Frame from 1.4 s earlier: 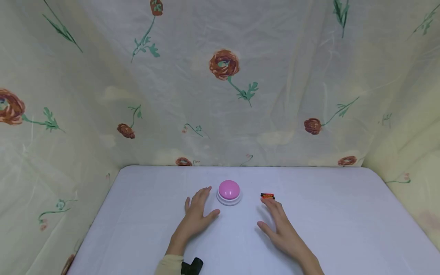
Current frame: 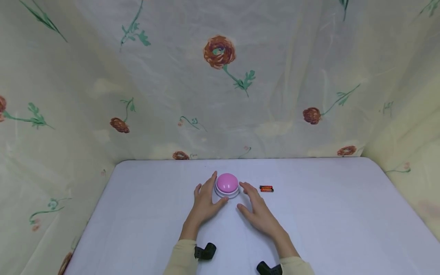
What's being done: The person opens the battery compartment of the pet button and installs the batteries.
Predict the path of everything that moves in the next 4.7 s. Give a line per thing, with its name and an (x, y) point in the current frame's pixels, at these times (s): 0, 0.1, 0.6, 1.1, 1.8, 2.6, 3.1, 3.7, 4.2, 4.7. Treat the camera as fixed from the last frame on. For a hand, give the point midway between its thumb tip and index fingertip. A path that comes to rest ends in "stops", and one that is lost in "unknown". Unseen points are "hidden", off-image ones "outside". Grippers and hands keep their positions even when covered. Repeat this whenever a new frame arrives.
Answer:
pink and white pet button: (227, 186) (227, 186) (227, 186) (228, 186) (230, 186) (230, 189) (231, 190) (232, 189) (235, 189) (236, 192)
left hand: (230, 181) (230, 181) (229, 181) (232, 182) (234, 181) (234, 183) (234, 183) (235, 184) (236, 185) (238, 185)

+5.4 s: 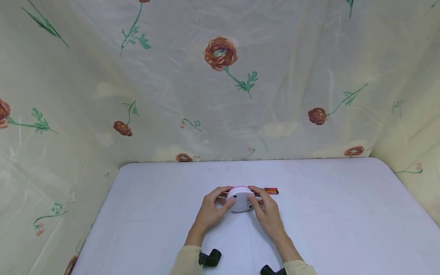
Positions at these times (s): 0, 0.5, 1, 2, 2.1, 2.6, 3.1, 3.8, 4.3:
right hand: (254, 188) (254, 188) (248, 194) (250, 193) (250, 193) (249, 195) (249, 194) (246, 198) (245, 197)

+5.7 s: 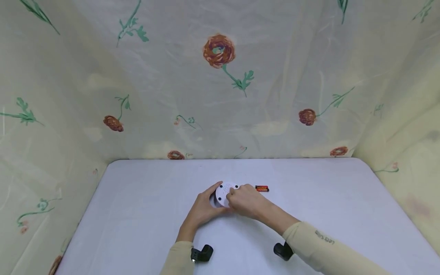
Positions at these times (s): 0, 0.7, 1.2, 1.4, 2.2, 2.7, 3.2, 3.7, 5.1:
white battery cover: (227, 200) (227, 200) (227, 200) (227, 200) (227, 198) (228, 198) (230, 199) (233, 200) (249, 214)
right hand: (237, 198) (237, 199) (237, 199) (237, 198) (238, 197) (238, 196) (240, 198) (243, 198) (257, 212)

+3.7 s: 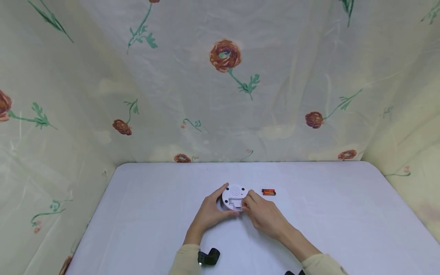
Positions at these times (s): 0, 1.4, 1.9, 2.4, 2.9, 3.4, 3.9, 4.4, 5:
white battery cover: (239, 203) (256, 217) (254, 221) stops
right hand: (250, 202) (264, 216) (262, 220) (262, 221) (260, 222) (270, 207) (277, 192) stops

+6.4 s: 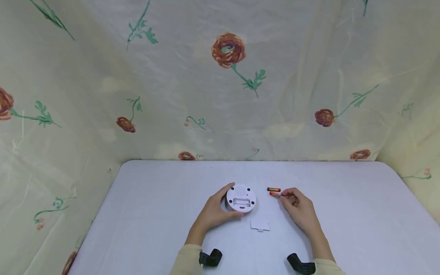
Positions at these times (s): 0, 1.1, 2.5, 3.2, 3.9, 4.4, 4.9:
orange and black battery: (276, 195) (270, 192) (255, 199) (253, 201) (248, 201) (244, 202) (242, 202)
right hand: (285, 192) (280, 189) (266, 194) (263, 195) (260, 196) (256, 198) (255, 198)

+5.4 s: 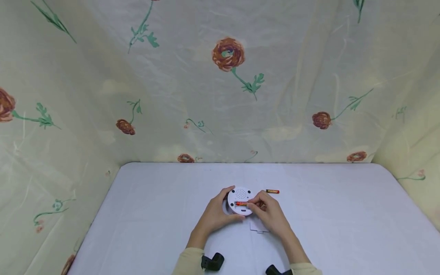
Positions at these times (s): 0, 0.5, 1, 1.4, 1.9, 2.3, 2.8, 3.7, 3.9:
right hand: (256, 200) (255, 200) (255, 200) (255, 201) (255, 199) (267, 187) (274, 186) (273, 192) (273, 192)

